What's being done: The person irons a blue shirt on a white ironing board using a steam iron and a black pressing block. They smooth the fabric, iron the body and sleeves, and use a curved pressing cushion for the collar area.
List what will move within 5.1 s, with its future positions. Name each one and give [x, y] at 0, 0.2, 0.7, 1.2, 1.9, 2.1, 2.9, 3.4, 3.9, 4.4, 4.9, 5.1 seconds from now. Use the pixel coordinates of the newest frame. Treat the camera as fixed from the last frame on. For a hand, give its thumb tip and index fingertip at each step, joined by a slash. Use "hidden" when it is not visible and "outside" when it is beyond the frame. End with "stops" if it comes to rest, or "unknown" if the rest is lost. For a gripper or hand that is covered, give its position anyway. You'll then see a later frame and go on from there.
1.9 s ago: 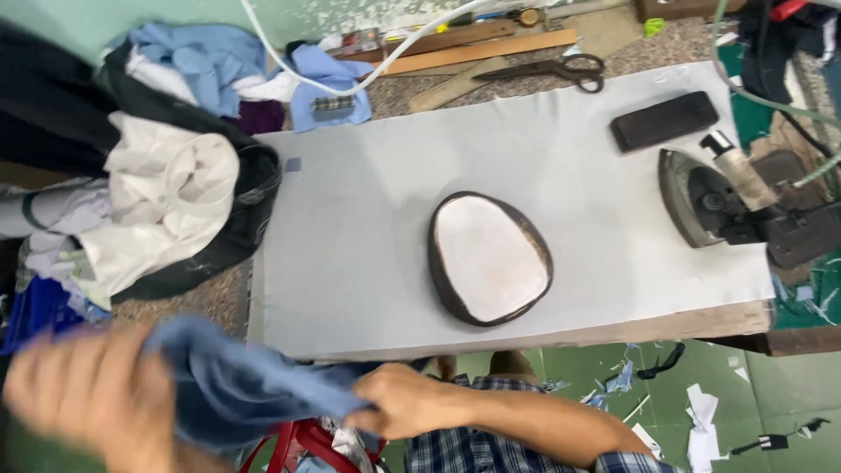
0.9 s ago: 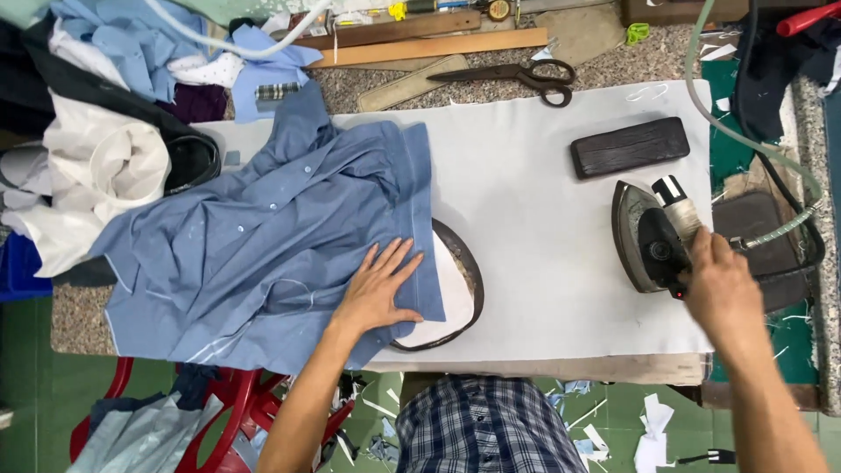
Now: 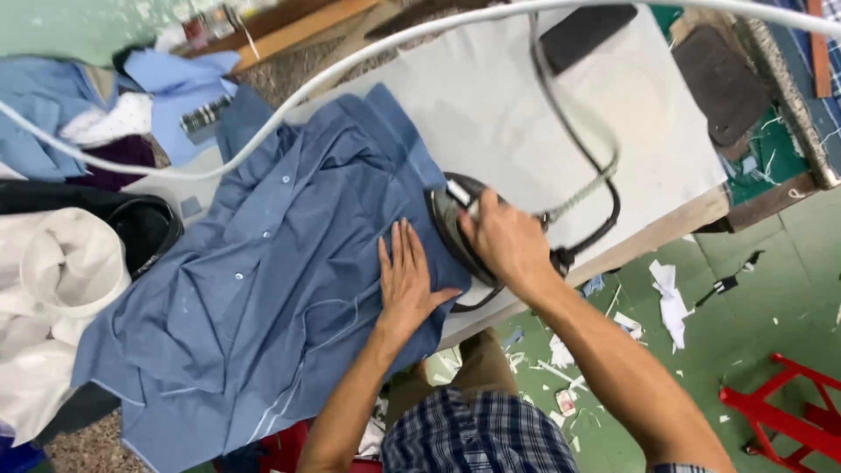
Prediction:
steam iron: [473, 230] [467, 215] [489, 243] [489, 230] [502, 232] [497, 235] [468, 218] [475, 239] [488, 257] [484, 231] [581, 235] [648, 214]
black pressing block: [585, 35] [585, 35] [585, 35] [585, 34] [508, 81] [443, 106] [344, 321] [362, 329] [342, 320] [345, 312] [468, 228] [497, 195]
left hand: [460, 298]/[414, 228] [462, 298]/[416, 232] [424, 230]/[403, 194] [528, 101]/[552, 65] [488, 119]/[488, 77] [439, 141]/[419, 117] [358, 353]/[381, 311] [367, 354]/[390, 315] [345, 344]/[372, 307] [330, 329]/[368, 291] [497, 246]/[465, 217] [524, 210]/[502, 178]
right hand: [459, 223]/[483, 215] [449, 186]/[475, 183] [461, 220]/[483, 214] [455, 232]/[476, 229] [461, 233]/[483, 230] [467, 233]/[486, 218] [449, 193]/[476, 198] [460, 215]/[483, 220] [472, 239]/[495, 241] [466, 214]/[488, 216] [568, 239]/[581, 227] [638, 220]/[645, 200]

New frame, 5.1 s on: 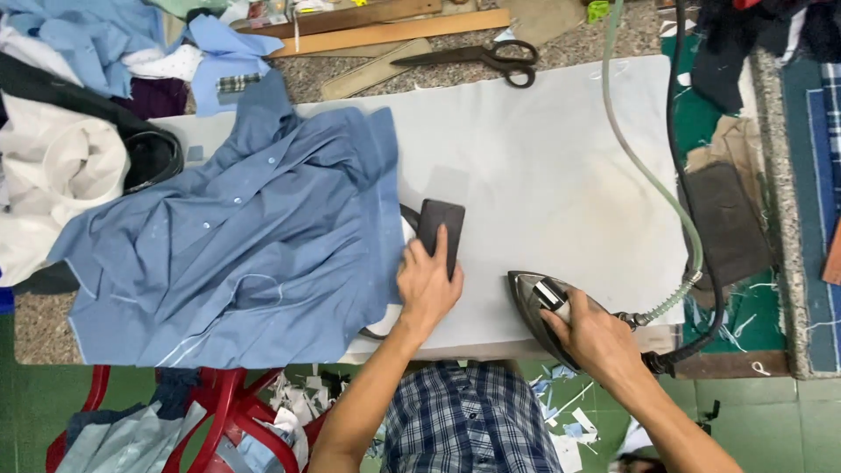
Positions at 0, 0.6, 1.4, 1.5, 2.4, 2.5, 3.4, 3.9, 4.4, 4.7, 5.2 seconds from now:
blue button-up shirt: [243, 243] [243, 243] [218, 271] [222, 270] [221, 269] [219, 265] [227, 262] [234, 262] [228, 245] [209, 246] [244, 255]
steam iron: [562, 315] [574, 248] [572, 250] [572, 250] [572, 250] [572, 250] [568, 244] [552, 258] [392, 301] [393, 259] [395, 262]
black pressing block: [439, 239] [494, 148] stops
left hand: [459, 263]/[446, 225] [400, 252]/[389, 228] [338, 345]/[336, 333] [343, 364]/[343, 349] [411, 336]/[387, 292] [419, 326]/[393, 284] [387, 245]/[391, 214] [378, 180]/[369, 164] [373, 175]/[364, 169] [353, 198]/[337, 178] [299, 330]/[296, 334]
right hand: [544, 317]/[566, 301] [555, 231]/[584, 226] [370, 311]/[374, 266] [373, 324]/[375, 276] [376, 198]/[386, 196] [376, 190]/[386, 183] [572, 295]/[605, 251] [531, 252]/[559, 221] [377, 295]/[409, 289] [380, 244]/[411, 252] [378, 233]/[406, 239]

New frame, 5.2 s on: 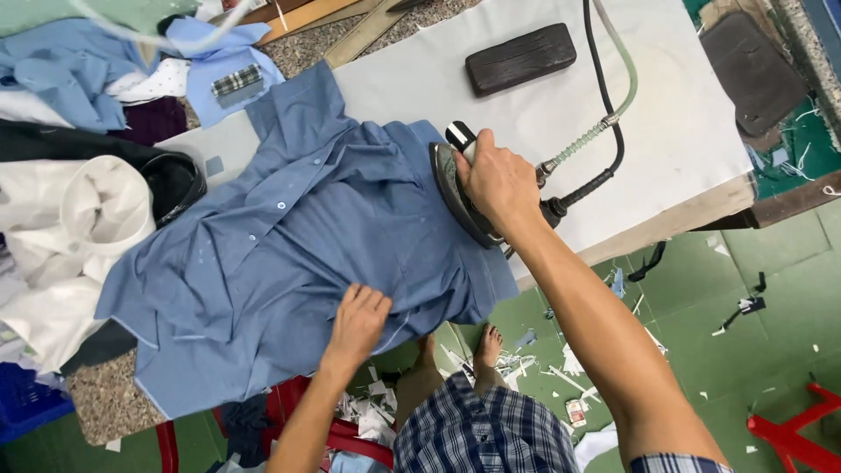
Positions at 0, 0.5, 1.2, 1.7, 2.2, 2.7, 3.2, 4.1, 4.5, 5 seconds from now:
blue button-up shirt: [302, 250] [318, 231] [318, 231] [318, 231] [318, 231] [318, 231] [318, 231] [318, 231] [318, 231] [312, 247]
steam iron: [473, 191] [475, 205] [457, 175] [491, 202] [494, 198] [476, 164] [486, 150] [630, 150] [613, 121] [623, 121]
black pressing block: [520, 59] [520, 59] [520, 59] [516, 60] [488, 73] [355, 48] [370, 324] [502, 110] [530, 105] [530, 105]
left hand: [387, 302]/[384, 308] [429, 228]/[413, 175] [428, 262]/[406, 170] [478, 110]/[468, 92] [453, 108]/[463, 63] [342, 93]/[334, 72] [380, 341]/[376, 320] [527, 131]/[504, 98] [533, 217]/[522, 189] [454, 216]/[436, 188]
right hand: [456, 158]/[483, 158] [452, 183]/[482, 182] [439, 150]/[465, 149] [463, 186]/[484, 188] [461, 181]/[481, 189] [454, 152]/[480, 155] [456, 139]/[479, 134] [600, 148]/[615, 140] [599, 122]/[619, 95] [513, 280]/[513, 263]

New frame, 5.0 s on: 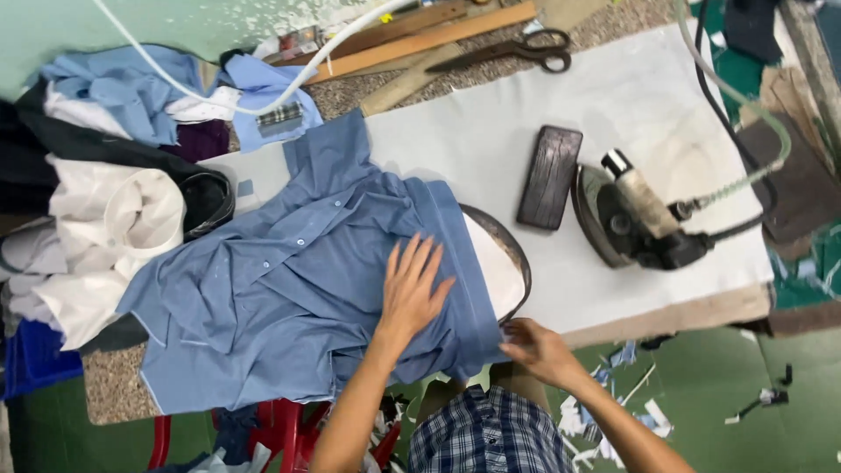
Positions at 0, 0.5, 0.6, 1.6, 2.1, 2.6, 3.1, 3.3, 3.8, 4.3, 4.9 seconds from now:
blue button-up shirt: [315, 282] [305, 281] [298, 284] [298, 284] [291, 291] [310, 283] stops
steam iron: [631, 217] [631, 217] [631, 217] [589, 257] [455, 244] [459, 256] [473, 263] [471, 260] [471, 251] [470, 237] [489, 229]
black pressing block: [549, 177] [549, 177] [549, 177] [549, 177] [549, 177] [549, 177] [543, 176] [515, 157] [471, 154] [342, 150] [413, 292]
left hand: [451, 279]/[439, 249] [462, 334]/[453, 285] [462, 311]/[449, 267] [418, 227]/[423, 199] [391, 244]/[390, 195] [428, 197]/[433, 165] [510, 190]/[542, 174] [478, 184]/[510, 162] [451, 167]/[475, 137] [329, 160]/[344, 142] [421, 323]/[403, 282]
right hand: [503, 346]/[507, 326] [488, 400]/[496, 398] [538, 345]/[539, 336] [573, 244]/[608, 223] [444, 224]/[472, 231] [449, 229]/[474, 239] [446, 243]/[471, 251] [446, 241]/[470, 251] [450, 231]/[478, 240] [455, 214]/[480, 224] [466, 198]/[494, 194]

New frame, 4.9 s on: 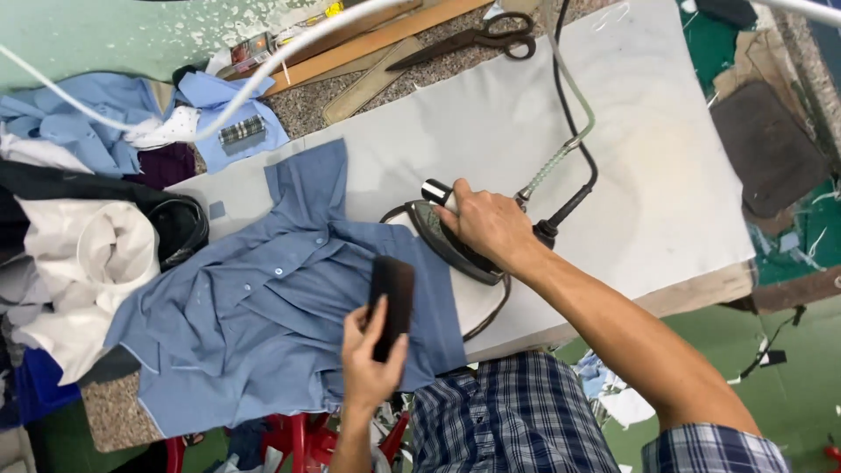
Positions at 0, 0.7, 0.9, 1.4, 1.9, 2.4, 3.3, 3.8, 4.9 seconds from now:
blue button-up shirt: [282, 309] [282, 309] [282, 309] [282, 309] [282, 309] [282, 309] [282, 309] [282, 309] [273, 323]
steam iron: [463, 236] [666, 264] [653, 246] [631, 189] [622, 195] stops
black pressing block: [389, 309] [555, 163] [593, 156] [581, 95] [575, 93] [461, 169] [437, 272] [437, 218] [513, 150]
left hand: [401, 337]/[379, 298] [561, 197]/[559, 165] [574, 202]/[574, 164] [464, 285]/[429, 244] [463, 303]/[428, 265] [390, 336]/[349, 304] [368, 379]/[348, 331] [378, 349]/[348, 311] [455, 354]/[434, 332]
right hand: [435, 208]/[464, 201] [625, 255]/[648, 242] [619, 232]/[646, 222] [633, 238]/[646, 189] [556, 122]/[556, 65] [444, 183]/[458, 125] [418, 282]/[441, 252] [422, 231]/[437, 198] [412, 237]/[414, 220]

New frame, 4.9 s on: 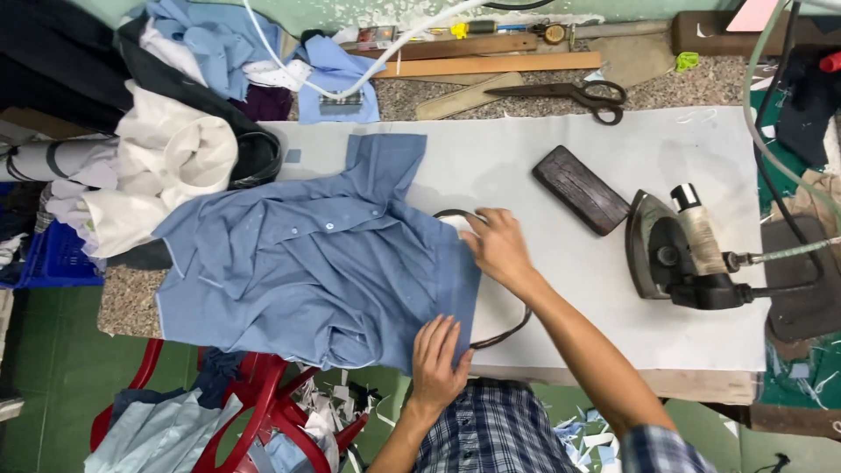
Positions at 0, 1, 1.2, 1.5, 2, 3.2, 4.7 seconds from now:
blue button-up shirt: [322, 263] [298, 271] [301, 270] [297, 275] [298, 278] [372, 412] [173, 425]
oval white-topped pressing cushion: [484, 281] [484, 281] [484, 281] [484, 281] [484, 281] [399, 94] [396, 109]
left hand: [471, 350]/[458, 324] [451, 341]/[409, 307] [435, 342]/[415, 330] [390, 345]/[380, 361] [358, 365]/[363, 357] [300, 410]/[314, 402] unknown
right hand: [463, 236]/[470, 222] [351, 260]/[357, 255] [381, 234]/[387, 230] [387, 264]/[392, 228] [358, 345]/[370, 318] [423, 154]/[410, 148] [285, 424]/[286, 414]

